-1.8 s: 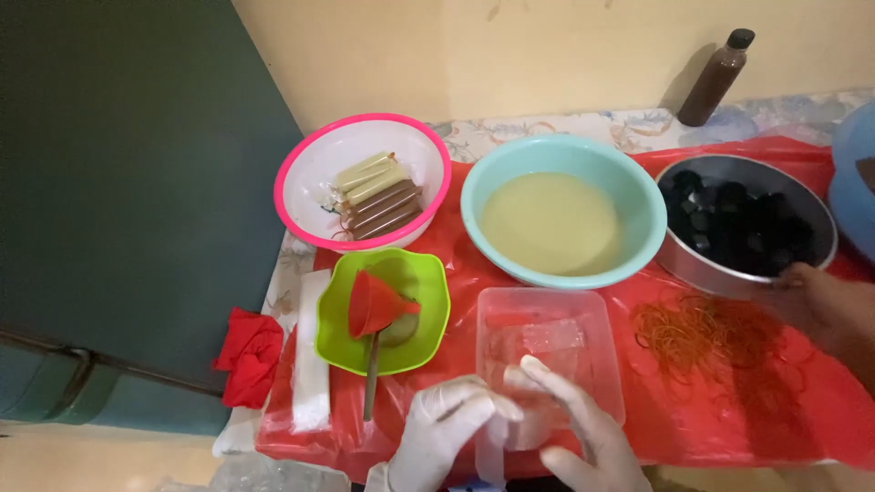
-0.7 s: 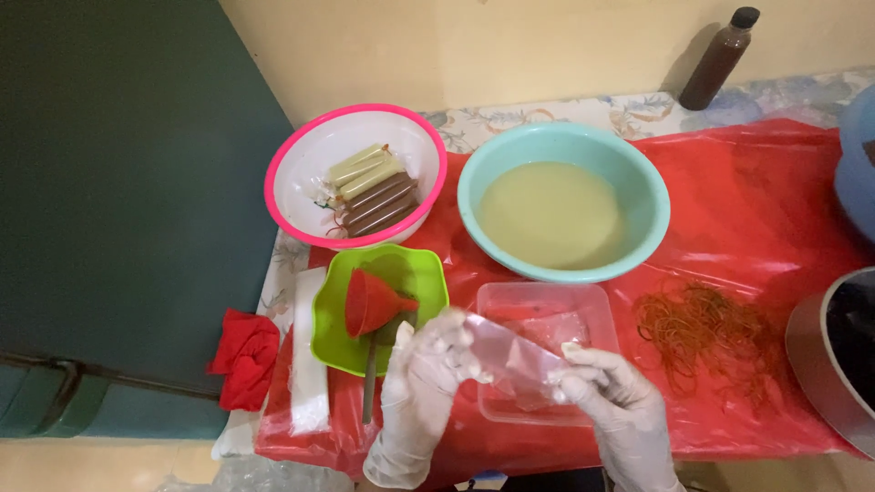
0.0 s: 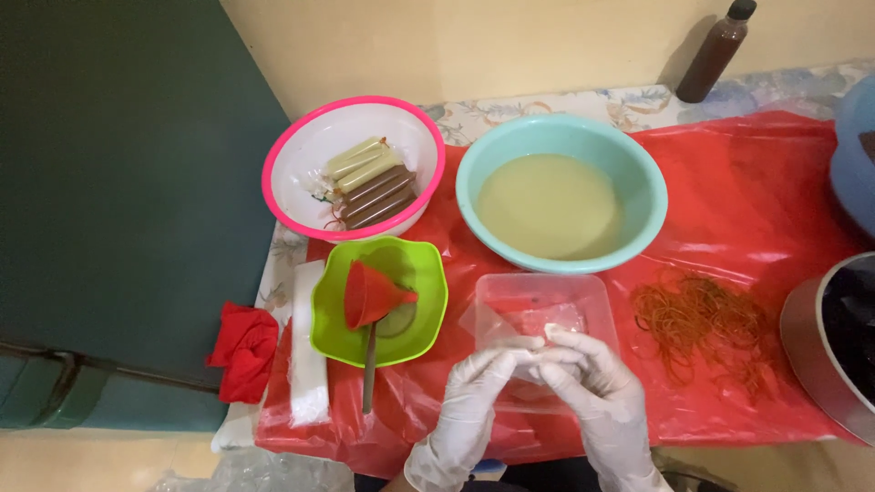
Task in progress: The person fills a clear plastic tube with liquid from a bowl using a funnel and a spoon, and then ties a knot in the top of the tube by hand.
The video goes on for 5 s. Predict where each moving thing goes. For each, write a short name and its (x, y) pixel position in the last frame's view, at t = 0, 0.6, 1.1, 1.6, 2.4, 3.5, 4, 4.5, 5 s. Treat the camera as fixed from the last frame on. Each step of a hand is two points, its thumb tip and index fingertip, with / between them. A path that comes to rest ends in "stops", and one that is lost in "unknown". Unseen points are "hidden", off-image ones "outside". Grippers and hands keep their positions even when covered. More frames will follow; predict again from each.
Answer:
red plastic funnel: (372, 295) (372, 295) (372, 295) (372, 295) (372, 295) (372, 295) (372, 295) (354, 292) (392, 246)
left hand: (513, 360)/(533, 360) (512, 364)/(516, 363) (489, 332)/(506, 327) (485, 330)/(498, 339) (482, 340)/(484, 350) (486, 334)/(531, 317) (483, 325)/(507, 316) (480, 327)/(496, 315) (481, 323)/(508, 303)
right hand: (546, 373)/(550, 335) (537, 374)/(538, 341) (541, 364)/(531, 343) (543, 366)/(532, 356) (515, 373)/(504, 348) (530, 337)/(530, 321) (573, 333)/(564, 305) (355, 292)/(353, 300) (425, 298)/(404, 283)

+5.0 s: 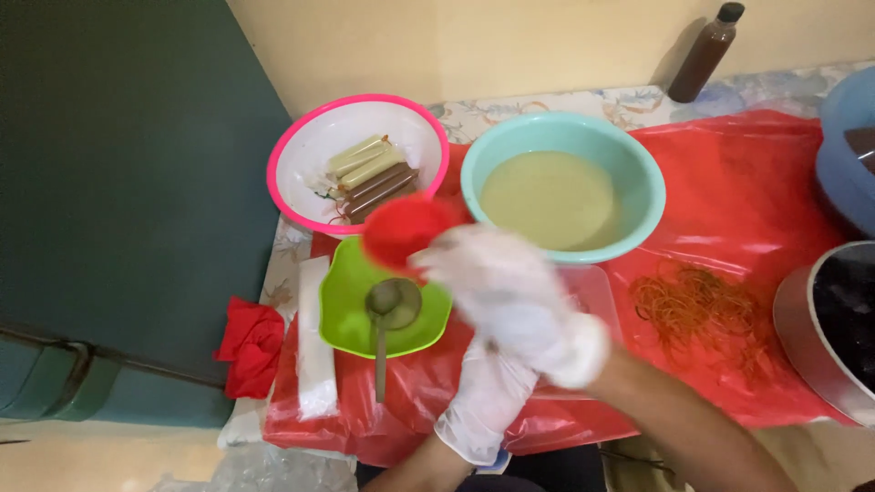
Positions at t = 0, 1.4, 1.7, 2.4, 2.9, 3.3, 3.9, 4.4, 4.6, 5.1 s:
clear plastic tube bag: hidden (497, 291) (497, 291) (499, 299) (505, 305) (532, 294) (577, 297) (582, 344) (569, 348) (577, 347)
red plastic funnel: (410, 235) (566, 296) (565, 322) (590, 301) (603, 310) (652, 270) (670, 263) (625, 297) (630, 311) (650, 279)
left hand: (490, 314)/(516, 295) (493, 280)/(508, 270) (506, 290)/(525, 273) (522, 293)/(555, 283) (550, 311)/(556, 296) (589, 359)/(598, 326) (603, 313)/(608, 261) (578, 316)/(586, 302) (571, 310)/(581, 300) (574, 315)/(590, 306)
right hand: (445, 284)/(424, 270) (589, 343)/(583, 333) (592, 353)/(588, 349) (594, 342)/(648, 278) (550, 325)/(583, 298) (601, 299)/(630, 259) (623, 302)/(623, 252) (597, 323)/(601, 260) (621, 329)/(668, 220) (652, 336)/(668, 274)

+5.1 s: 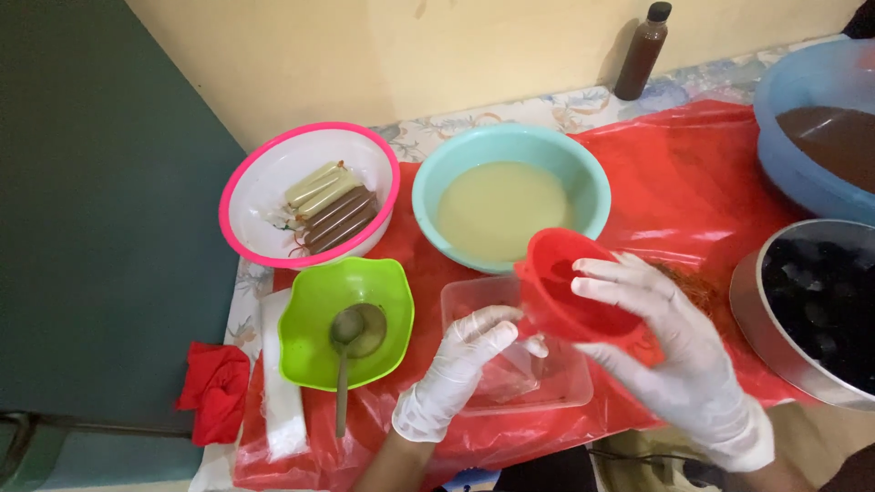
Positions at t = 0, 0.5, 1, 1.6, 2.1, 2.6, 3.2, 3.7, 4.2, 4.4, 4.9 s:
clear plastic tube bag: (520, 361) (509, 365) (510, 368) (528, 314) (467, 317) stops
red plastic funnel: (574, 288) (566, 280) (548, 285) (493, 243) (411, 235) (442, 236) (426, 237) stops
metal spoon: (343, 368) (343, 368) (343, 368) (343, 368) (342, 346) (331, 325) (532, 148) (551, 174) (523, 210) (545, 237) (518, 186)
left hand: (514, 328)/(530, 317) (521, 331)/(547, 332) (509, 336)/(547, 337) (423, 348)/(414, 311) (466, 263)/(466, 263) (447, 267)/(441, 256) (444, 278)/(440, 257) (444, 274)/(457, 270) stops
right hand: (579, 346)/(584, 284) (596, 329)/(589, 297) (584, 330)/(571, 303) (409, 399)/(385, 346) (319, 380)/(347, 376) (342, 344)/(338, 342) (557, 182)/(541, 157) (585, 193)/(569, 186) (526, 222)/(504, 208) (563, 238)/(550, 235) (531, 191)/(512, 182)

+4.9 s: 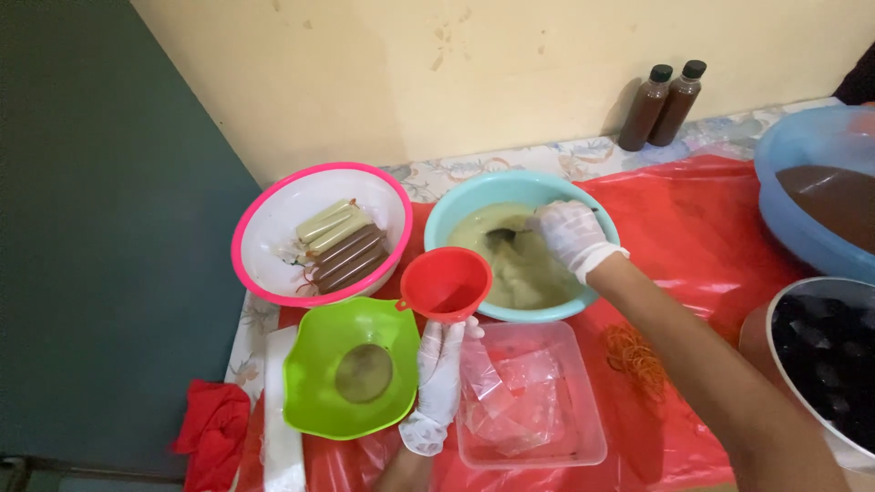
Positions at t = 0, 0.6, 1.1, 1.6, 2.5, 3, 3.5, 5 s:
red plastic funnel: (446, 284) (446, 284) (446, 284) (449, 282) (456, 284) stops
metal spoon: (528, 231) (571, 275) (547, 231) (542, 248) (543, 242) (543, 232) (512, 254) (534, 229)
right hand: (541, 236)/(523, 227) (622, 266)/(611, 274) (563, 231)/(567, 232) (550, 248)/(533, 249) (570, 245)/(562, 236) (587, 235)/(568, 233) (555, 252)/(531, 242) (562, 232)/(553, 228)

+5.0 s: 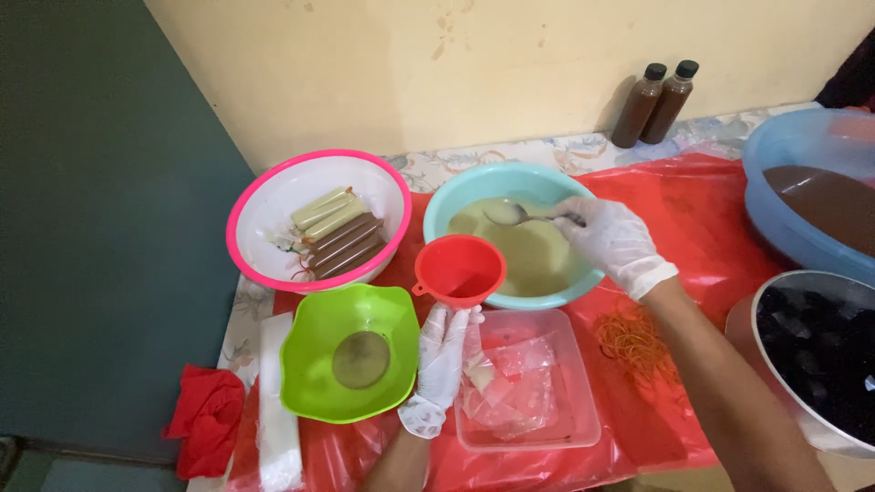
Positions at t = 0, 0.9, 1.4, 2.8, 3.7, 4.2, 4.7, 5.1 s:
metal spoon: (535, 217) (542, 211) (511, 243) (545, 215) (517, 253) (527, 237) (539, 244) (547, 216)
right hand: (562, 221)/(552, 217) (583, 213)/(563, 214) (550, 241)/(528, 229) (577, 220)/(562, 220) (553, 255)/(531, 243) (550, 239)/(535, 233) (555, 245)/(535, 242) (580, 222)/(561, 220)

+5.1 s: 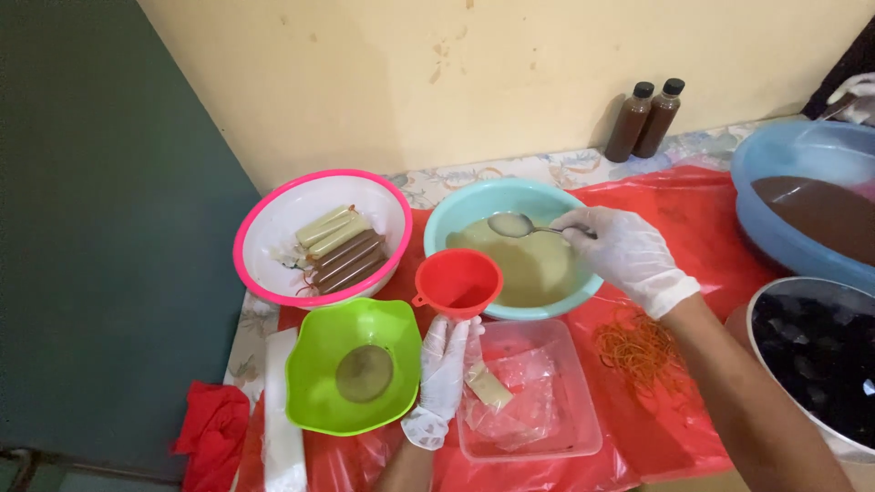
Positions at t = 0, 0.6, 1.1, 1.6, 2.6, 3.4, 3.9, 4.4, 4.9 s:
metal spoon: (541, 228) (511, 259) (528, 250) (533, 264) stops
right hand: (573, 234)/(555, 232) (545, 262)/(526, 249) (551, 251)/(535, 248) (544, 263)/(529, 267) (537, 266)/(531, 266) (537, 266)/(532, 265) (534, 267)/(528, 266) stops

